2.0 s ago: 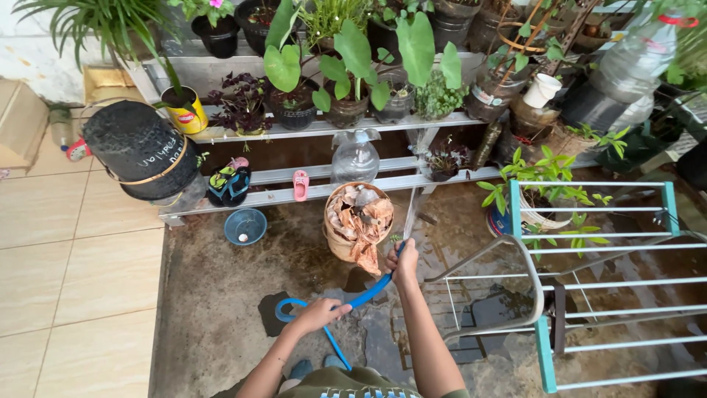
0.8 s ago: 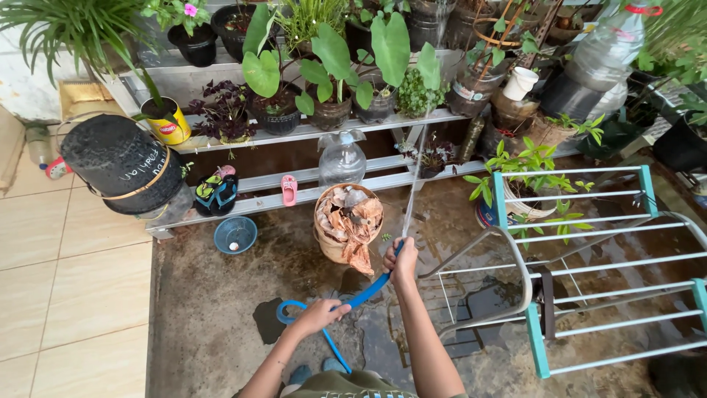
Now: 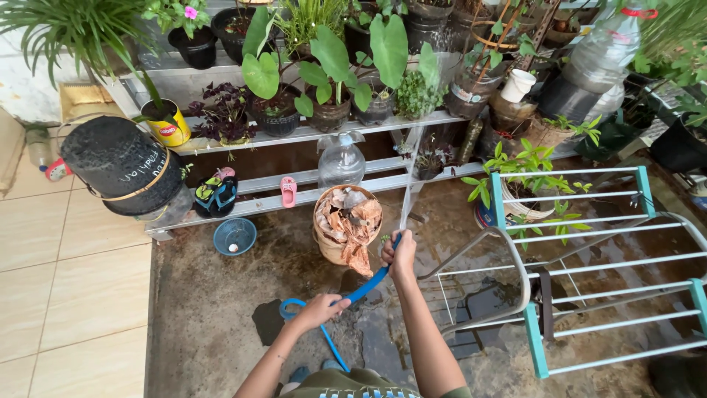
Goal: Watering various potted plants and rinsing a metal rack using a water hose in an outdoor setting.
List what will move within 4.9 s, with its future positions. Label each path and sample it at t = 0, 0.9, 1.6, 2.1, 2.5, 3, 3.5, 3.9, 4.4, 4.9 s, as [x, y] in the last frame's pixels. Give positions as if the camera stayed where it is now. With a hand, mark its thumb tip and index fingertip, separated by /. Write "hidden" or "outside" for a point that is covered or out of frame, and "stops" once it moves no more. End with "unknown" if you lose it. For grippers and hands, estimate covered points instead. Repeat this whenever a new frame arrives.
blue garden hose: [363, 290] [360, 294] [347, 301] [341, 297] [344, 296] [344, 296] [342, 297] [341, 298] [330, 301] [306, 307]
left hand: [351, 300]/[337, 314] [347, 305]/[332, 320] [333, 315]/[322, 327] [328, 311]/[319, 325] [332, 308]/[323, 319] [333, 309]/[321, 324] [331, 309]/[321, 324] [330, 310]/[318, 326] [319, 316]/[308, 332] [296, 321]/[290, 339]
right hand: [403, 229]/[395, 238] [397, 235]/[389, 244] [365, 230]/[358, 246] [368, 229]/[358, 244] [378, 233]/[372, 243] [376, 233]/[369, 244] [372, 234]/[367, 243] [369, 228]/[360, 242] [335, 232]/[332, 245] [312, 234]/[309, 248]

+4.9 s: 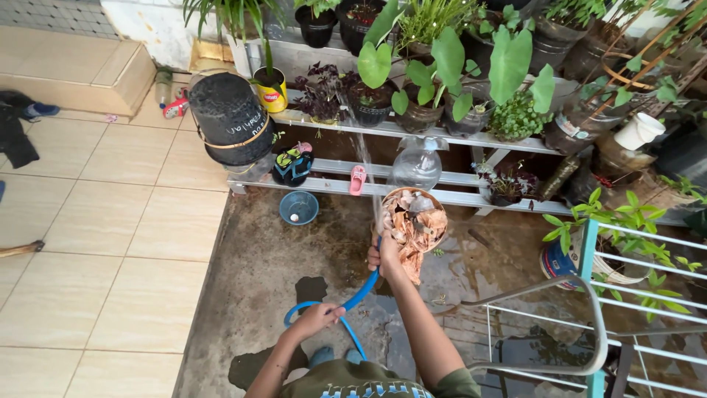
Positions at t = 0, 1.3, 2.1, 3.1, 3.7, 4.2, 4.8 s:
blue garden hose: [358, 297] [371, 318] [417, 344] [412, 339] [414, 330] [410, 331] [411, 338]
left hand: [346, 308]/[335, 322] [353, 321]/[336, 327] [401, 344]/[382, 346] [397, 341]/[377, 344] [396, 334]/[378, 340] [393, 336]/[374, 342] [394, 343]/[374, 347]
right hand: [382, 230]/[376, 242] [427, 275]/[417, 281] [482, 308]/[468, 312] [470, 299]/[457, 304] [471, 286]/[458, 290] stops

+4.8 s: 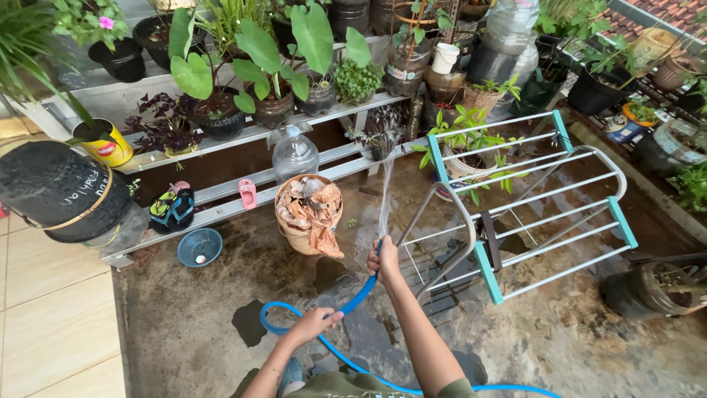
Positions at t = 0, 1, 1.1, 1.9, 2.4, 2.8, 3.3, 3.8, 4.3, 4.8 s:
blue garden hose: [356, 301] [360, 306] [359, 306] [369, 292] stops
left hand: [343, 313]/[330, 327] [348, 317]/[334, 332] [348, 315]/[334, 330] [357, 305]/[345, 320] stops
right hand: [382, 237]/[376, 245] [382, 241]/[376, 249] [386, 240]/[379, 248] [402, 230]/[395, 236] [403, 231]/[395, 239] [406, 234]/[398, 241] [402, 234]/[394, 240] [398, 232]/[390, 238] stops

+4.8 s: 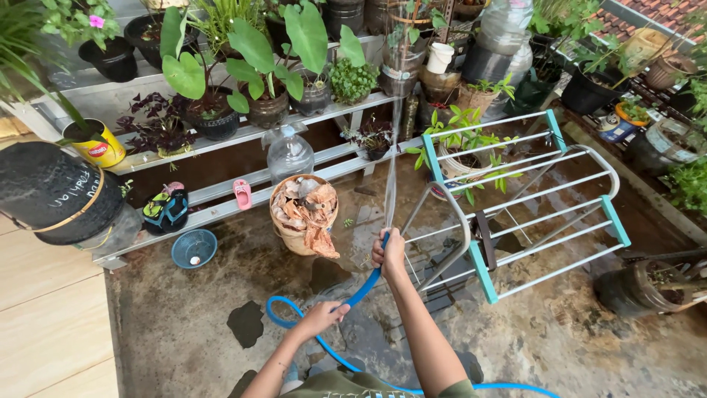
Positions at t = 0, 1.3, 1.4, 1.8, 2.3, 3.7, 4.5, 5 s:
right hand: [389, 229]/[382, 235] [399, 233]/[390, 239] [398, 233]/[390, 239] [397, 234]/[388, 240] [399, 237]/[389, 242] [416, 244]/[408, 249] [411, 240]/[403, 245] [407, 238]/[398, 243]

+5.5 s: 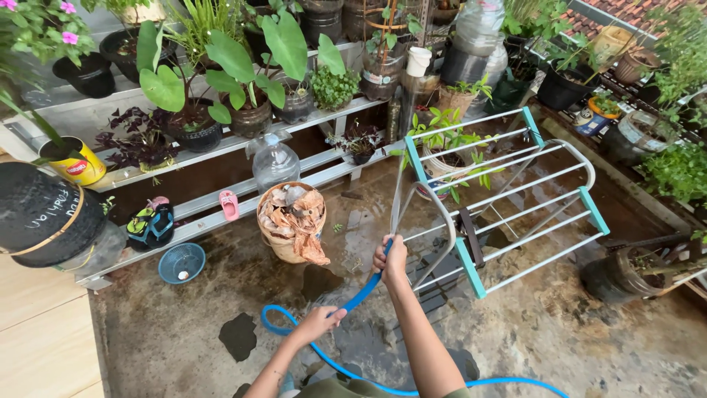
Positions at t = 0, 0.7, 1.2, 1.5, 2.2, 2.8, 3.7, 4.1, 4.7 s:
blue garden hose: [358, 298] [360, 289] [357, 291] [354, 287] [348, 253] [349, 279] [356, 290] [362, 300] [366, 306]
left hand: [347, 309]/[337, 326] [349, 301]/[338, 316] [347, 302]/[336, 319] [344, 302]/[334, 320] [344, 260]/[346, 280] [348, 286]/[341, 307] [357, 296]/[349, 316] [360, 306]/[349, 328] [363, 313]/[350, 333]
right hand: [393, 235]/[385, 241] [395, 225]/[387, 231] [386, 225]/[379, 232] [375, 219]/[367, 228] [355, 198]/[346, 208] [360, 226]/[351, 238] [362, 237]/[355, 248] [371, 249]/[364, 262] [380, 259]/[372, 269]

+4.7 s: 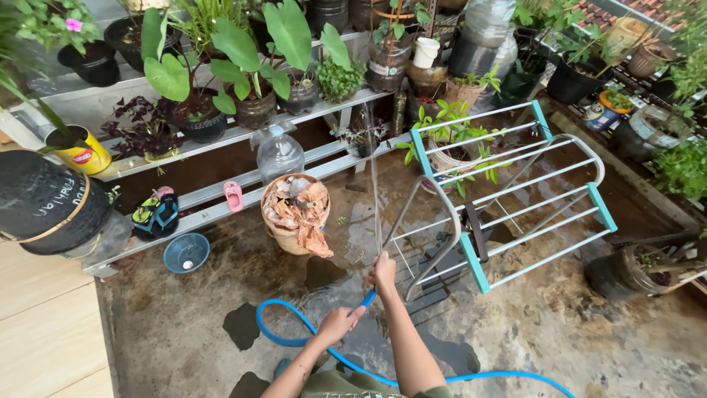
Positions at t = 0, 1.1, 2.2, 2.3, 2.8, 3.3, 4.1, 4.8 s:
blue garden hose: [368, 300] [380, 287] [419, 299] [421, 298] [423, 295] [426, 303] [426, 300] [404, 295]
left hand: [365, 307]/[352, 327] [379, 295]/[367, 313] [416, 306]/[401, 322] [418, 306]/[403, 323] [420, 304]/[405, 321] [425, 310]/[408, 326] [424, 305]/[408, 324] [402, 301]/[393, 322]
right hand: [383, 253]/[375, 263] [393, 236]/[385, 248] [448, 249]/[436, 257] [449, 248]/[438, 257] [449, 248]/[440, 255] [455, 255]/[445, 261] [451, 248]/[441, 255] [416, 241]/[409, 251]

